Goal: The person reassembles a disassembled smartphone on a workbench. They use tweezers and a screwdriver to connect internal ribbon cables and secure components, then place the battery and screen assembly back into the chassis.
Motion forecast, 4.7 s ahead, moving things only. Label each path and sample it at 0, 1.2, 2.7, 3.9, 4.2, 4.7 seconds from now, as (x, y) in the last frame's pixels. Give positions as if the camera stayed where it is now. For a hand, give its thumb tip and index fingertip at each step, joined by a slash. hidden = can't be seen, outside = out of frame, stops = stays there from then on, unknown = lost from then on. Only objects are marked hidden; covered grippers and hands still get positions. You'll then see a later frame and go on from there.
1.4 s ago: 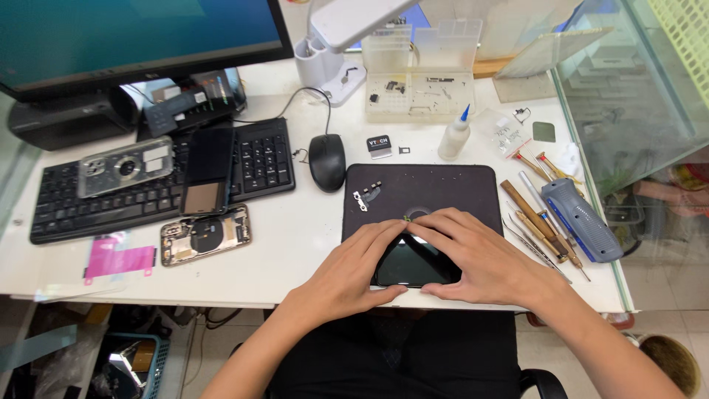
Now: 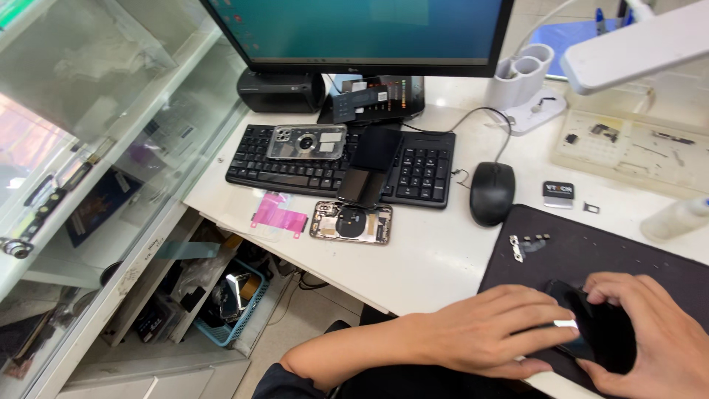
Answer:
black smartphone with Apple boot logo: (593, 330) (600, 337) (599, 345) (624, 365) (620, 362) (652, 374)
left hand: (544, 371)/(566, 329) (542, 381)/(560, 348) (545, 384)/(562, 351) (548, 393)/(565, 364) (547, 384)/(567, 356) outside/(602, 369)
right hand: (586, 364)/(594, 295) (584, 370)/(594, 305) (582, 379)/(590, 312) (582, 392)/(584, 317) (581, 391)/(571, 300) outside/(604, 338)

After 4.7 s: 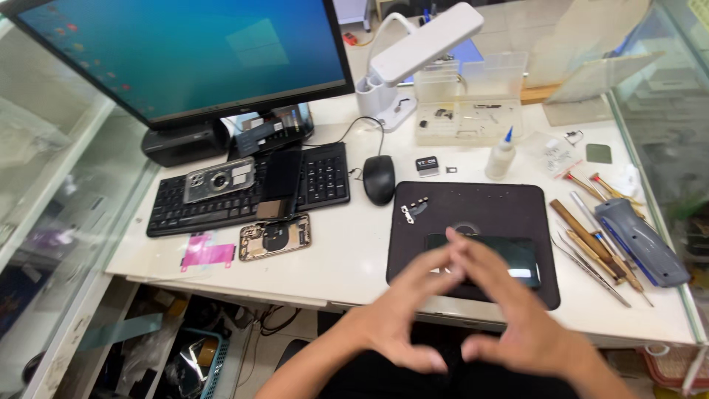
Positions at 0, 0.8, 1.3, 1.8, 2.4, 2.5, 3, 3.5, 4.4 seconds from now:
left hand: (443, 365)/(458, 271) outside (502, 365)/(495, 309) (413, 146)/(426, 133) (437, 220)/(448, 161) (448, 240)/(454, 161) (453, 250)/(456, 177) (460, 231)/(455, 213) (453, 220)/(453, 191)
right hand: (458, 353)/(461, 253) outside/(440, 373) (468, 310)/(442, 271) (512, 127)/(494, 113) (485, 199)/(460, 157) (469, 224)/(454, 158) (489, 225)/(463, 179) (472, 229)/(463, 198) (474, 268)/(459, 251)

